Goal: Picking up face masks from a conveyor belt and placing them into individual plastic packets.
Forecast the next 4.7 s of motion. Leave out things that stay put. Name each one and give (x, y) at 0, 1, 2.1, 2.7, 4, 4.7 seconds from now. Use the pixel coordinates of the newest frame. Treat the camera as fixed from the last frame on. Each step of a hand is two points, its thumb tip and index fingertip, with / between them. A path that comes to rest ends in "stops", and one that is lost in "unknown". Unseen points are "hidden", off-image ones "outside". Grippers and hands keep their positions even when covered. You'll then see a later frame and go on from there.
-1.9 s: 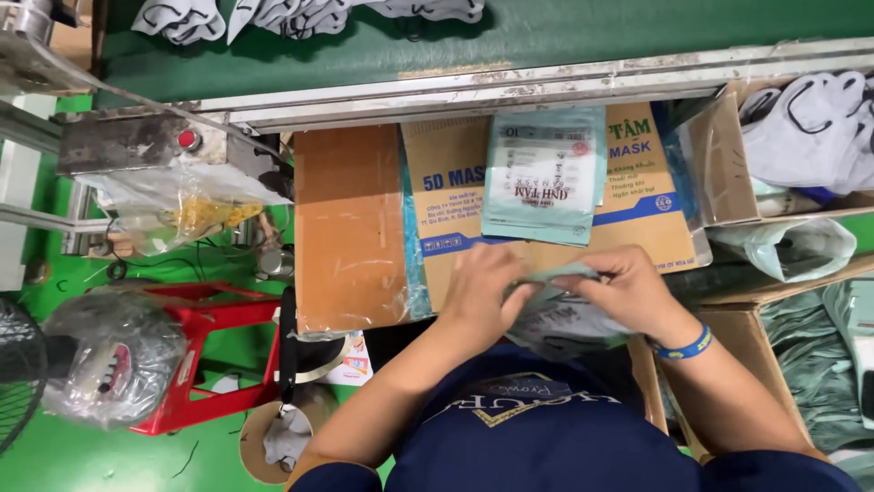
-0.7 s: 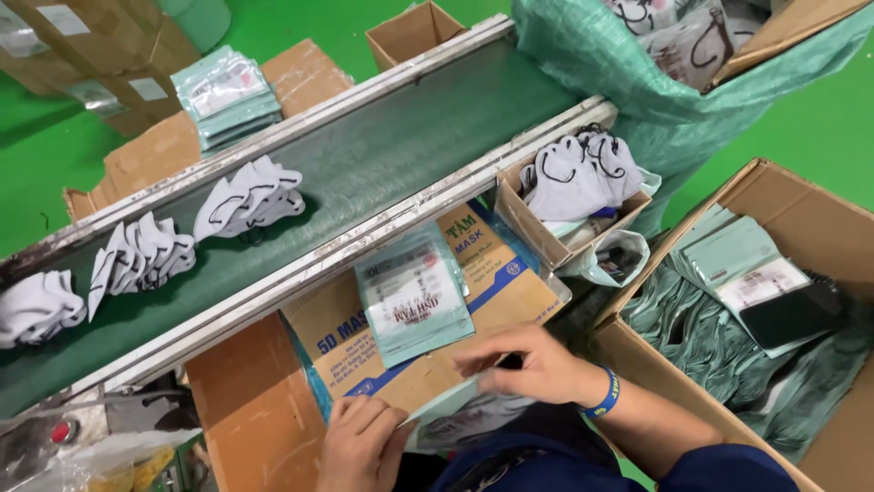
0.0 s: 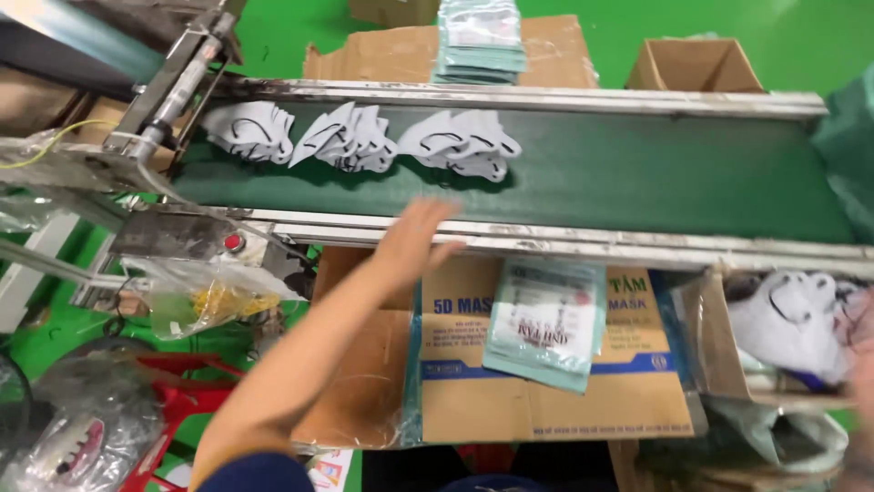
bunch of grey face masks: (460, 144) (514, 323) (461, 386) (501, 373) (501, 415) (535, 406)
teal printed plastic packet: (545, 324) (545, 324) (545, 324) (545, 324) (527, 330) (524, 411)
left hand: (462, 248)/(462, 210) (530, 396)/(517, 339) (454, 417)/(452, 351) (460, 414)/(454, 351) (473, 412)/(494, 394) (507, 414)/(528, 400)

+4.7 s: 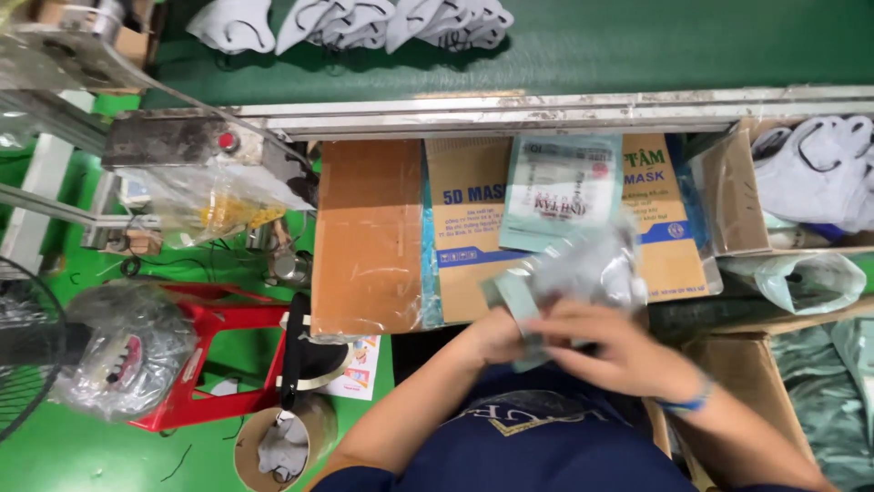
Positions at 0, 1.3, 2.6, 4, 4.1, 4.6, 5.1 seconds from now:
bunch of grey face masks: (580, 280) (606, 354) hidden hidden hidden hidden hidden
bunch of grey face masks: (451, 22) (451, 22) outside (489, 262) (492, 278) (513, 269) (551, 290)
teal printed plastic packet: (571, 284) (662, 359) hidden hidden hidden hidden hidden
left hand: (551, 291)/(569, 278) (555, 333)/(548, 297) (486, 48)/outside (489, 295)/(477, 228) (487, 285)/(477, 233) (496, 320)/(482, 253) (536, 299)/(540, 242)
right hand: (555, 337)/(536, 290) (633, 301)/(630, 292) (773, 181)/(750, 185) (500, 284)/(498, 243) (500, 293)/(497, 241) (498, 310)/(501, 275) (565, 235)/(565, 228)

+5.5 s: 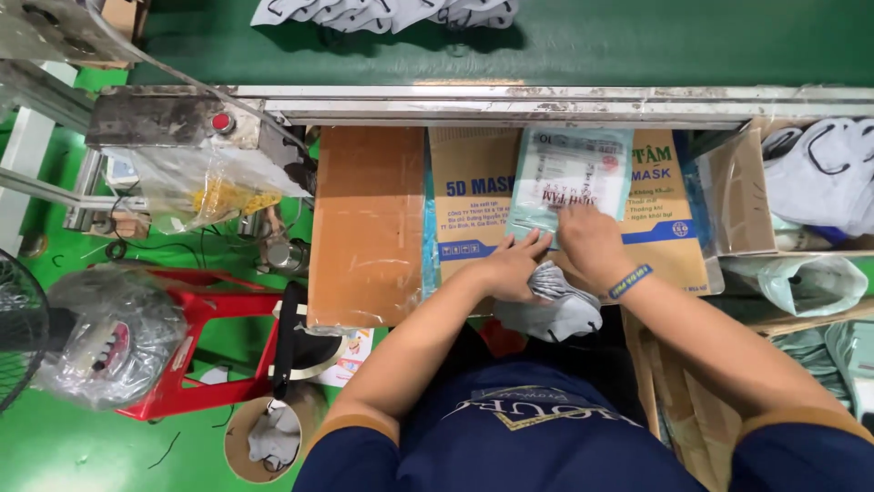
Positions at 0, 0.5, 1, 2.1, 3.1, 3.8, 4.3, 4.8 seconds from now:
bunch of grey face masks: (550, 301) (551, 303) (548, 284) (584, 320) hidden hidden hidden hidden
bunch of grey face masks: (457, 12) (457, 12) (457, 12) (457, 12) outside (588, 104) (542, 198) (484, 238)
teal printed plastic packet: (571, 183) (569, 184) (564, 216) (592, 309) hidden hidden hidden hidden
left hand: (547, 309)/(549, 263) (548, 309)/(551, 259) (524, 289)/(537, 257) (560, 308)/(555, 289) (492, 33)/outside (593, 133)/(573, 107) (527, 251)/(517, 171) (479, 265)/(475, 201)
right hand: (565, 237)/(568, 228) (570, 224)/(573, 217) (574, 216)/(562, 211) (587, 307)/(580, 289) (860, 164)/(857, 151) (527, 215)/(561, 142) (542, 234)/(544, 204) (494, 250)/(494, 215)

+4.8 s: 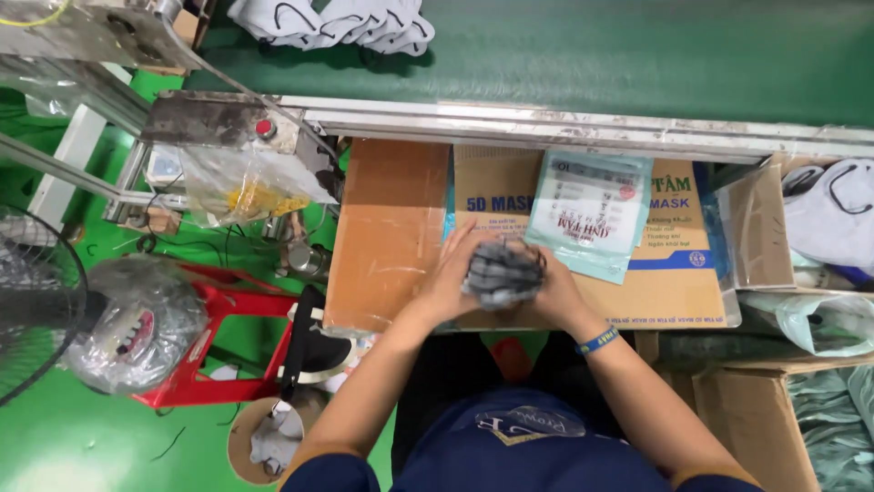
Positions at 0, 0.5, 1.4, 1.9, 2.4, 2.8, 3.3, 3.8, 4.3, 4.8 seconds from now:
bunch of grey face masks: (501, 273) (518, 289) (512, 306) (561, 334) (532, 288) (603, 267) (622, 360) (619, 393) hidden hidden
bunch of grey face masks: (378, 23) (378, 23) (378, 23) (378, 23) (378, 23) (378, 23) (378, 23) (378, 23) (378, 23) (498, 10)
teal printed plastic packet: (589, 212) (589, 212) (589, 212) (590, 217) (610, 255) (614, 274) (651, 356) (694, 399) hidden hidden
left hand: (495, 299)/(494, 237) (500, 293)/(495, 259) (498, 299)/(506, 260) (559, 334)/(569, 302) (511, 274)/(522, 256) (555, 289)/(564, 269) (595, 354)/(592, 339) (571, 349)/(571, 343) (549, 197)/(549, 147) (497, 39)/(502, 22)
right hand: (509, 285)/(512, 251) (515, 298)/(508, 261) (592, 270)/(595, 264) (580, 256)/(578, 236) (574, 270)/(564, 254) (550, 309)/(557, 267) (620, 353)/(608, 324) (629, 356)/(621, 342) outside (728, 234)/(713, 230)

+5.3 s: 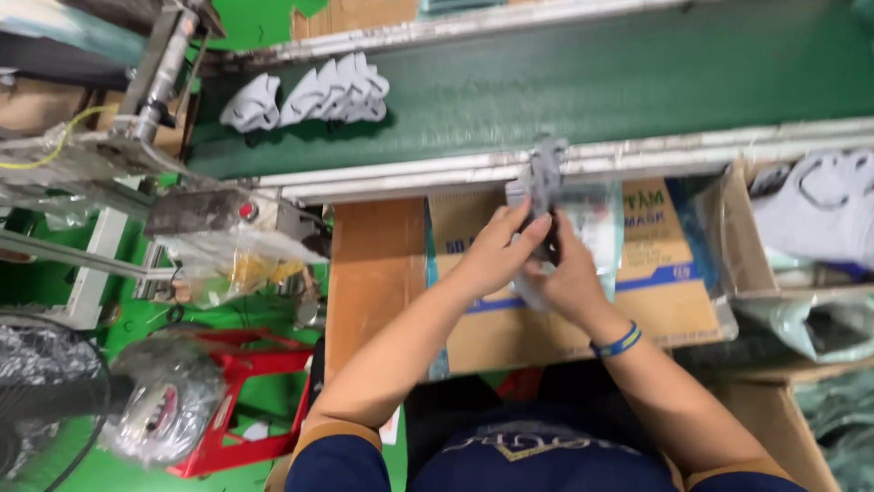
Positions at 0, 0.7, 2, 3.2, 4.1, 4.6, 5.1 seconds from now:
bunch of grey face masks: (541, 212) (495, 323) (462, 302) (554, 367) (557, 285) (575, 414) (572, 414)
teal printed plastic packet: (589, 232) (589, 232) (589, 232) (562, 249) (557, 291) (555, 413) (560, 413)
left hand: (542, 224)/(533, 205) (497, 352)/(487, 287) (464, 323)/(469, 291) (547, 375)/(546, 339) (528, 311)/(535, 296) (569, 420)/(571, 402) (540, 386)/(537, 371)
right hand: (522, 264)/(545, 207) (508, 342)/(514, 311) (571, 306)/(561, 290) (567, 297)/(559, 278) (523, 332)/(523, 287) (558, 404)/(543, 364) (581, 379)/(582, 373)

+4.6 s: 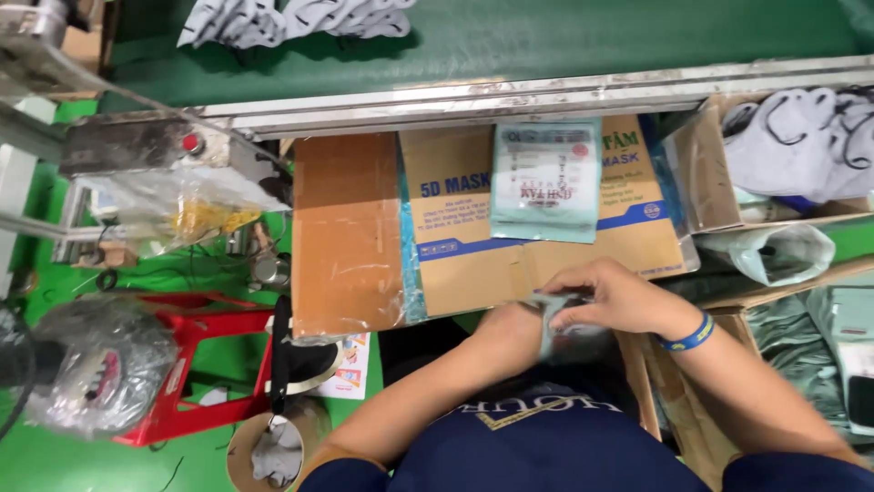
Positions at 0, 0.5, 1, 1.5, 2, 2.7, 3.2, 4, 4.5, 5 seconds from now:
bunch of grey face masks: (348, 15) (348, 15) (348, 15) (348, 15) outside (528, 197) (503, 234) (478, 279) (512, 262) (547, 288)
teal printed plastic packet: (571, 328) (584, 322) (606, 340) outside hidden hidden hidden hidden hidden hidden
left hand: (565, 346)/(567, 330) (545, 310)/(543, 296) (541, 335)/(539, 327) (495, 169)/(491, 127) (427, 24)/outside (518, 179)/(518, 184) (499, 272)/(479, 187) (477, 275)/(474, 238) (495, 301)/(485, 253) (531, 300)/(533, 249)
right hand: (558, 329)/(543, 292) (581, 304)/(582, 299) (603, 327)/(589, 315) (711, 215)/(702, 203) (773, 196)/(766, 194) (529, 233)/(535, 189) (518, 259)/(513, 213) (495, 281)/(489, 241) (513, 287)/(509, 264) (556, 242)/(558, 234)

